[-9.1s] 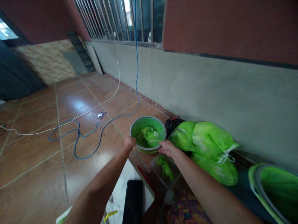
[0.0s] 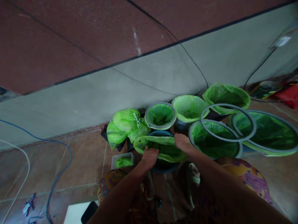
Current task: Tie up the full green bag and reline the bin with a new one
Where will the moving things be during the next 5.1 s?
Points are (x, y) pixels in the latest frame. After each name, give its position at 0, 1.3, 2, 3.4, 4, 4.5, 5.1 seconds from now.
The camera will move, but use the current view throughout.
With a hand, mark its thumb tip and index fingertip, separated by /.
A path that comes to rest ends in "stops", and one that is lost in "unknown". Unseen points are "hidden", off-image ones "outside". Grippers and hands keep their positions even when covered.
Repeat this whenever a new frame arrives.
green drawstring trash bag: (161, 149) (161, 149) (157, 150) (161, 151) (164, 153) (162, 152) (162, 155)
left hand: (154, 156)/(157, 155) (157, 146)/(160, 148) (151, 125)/(153, 127) (154, 131)/(156, 136) (166, 141)/(167, 145) (160, 134)/(162, 139) (159, 140)/(164, 137)
right hand: (176, 140)/(175, 139) (160, 133)/(163, 132) (156, 127)/(155, 125) (176, 139)/(179, 139) (155, 132)/(160, 137) (164, 138)/(164, 142) (164, 140)/(158, 141)

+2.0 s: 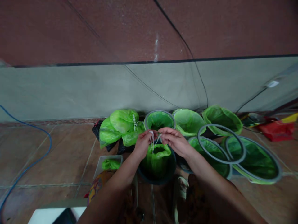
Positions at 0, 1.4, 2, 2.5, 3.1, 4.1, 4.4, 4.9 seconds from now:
green drawstring trash bag: (157, 159) (158, 160) (162, 163) (159, 161) (158, 165) (159, 163) stops
left hand: (155, 132)/(157, 134) (154, 138)/(155, 143) (165, 150)/(164, 154) (159, 142)/(160, 148) (157, 148)/(163, 146) (159, 143)/(159, 147) (158, 144)/(159, 147) (157, 142)/(156, 147)
right hand: (160, 134)/(159, 133) (174, 150)/(177, 151) (158, 140)/(161, 145) (163, 147)/(162, 151) (162, 148)/(156, 149) (163, 141)/(162, 142) stops

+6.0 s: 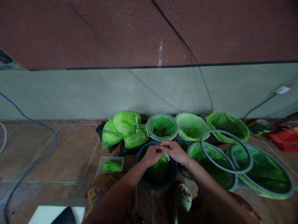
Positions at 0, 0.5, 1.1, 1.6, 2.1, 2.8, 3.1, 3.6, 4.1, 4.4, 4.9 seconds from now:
right hand: (159, 148)/(159, 150) (161, 153)/(156, 151) (161, 154)/(159, 153) (163, 153)/(162, 154) (164, 151)/(162, 153) (165, 155)/(164, 156) (164, 155)/(163, 156) (162, 155)/(159, 156) (161, 153)/(159, 155) (160, 153)/(160, 155) (163, 155)/(161, 155)

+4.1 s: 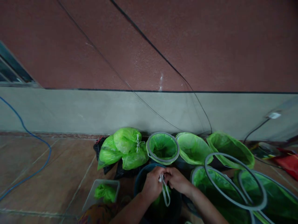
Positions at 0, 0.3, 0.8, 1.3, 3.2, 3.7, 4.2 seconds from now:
green drawstring trash bag: (162, 200) (161, 200) (160, 199) (161, 198) (162, 190) (145, 173) (127, 144)
left hand: (162, 178)/(167, 176) (160, 176)/(164, 171) (162, 181)/(162, 177) (164, 177)/(163, 172) (142, 157)/(136, 156) (134, 153)/(142, 153) unknown
right hand: (162, 179)/(161, 181) (161, 179)/(161, 181) (165, 181)/(163, 182) (164, 176)/(161, 179) (168, 156)/(161, 156) (140, 147)/(136, 152) (132, 147)/(140, 137)

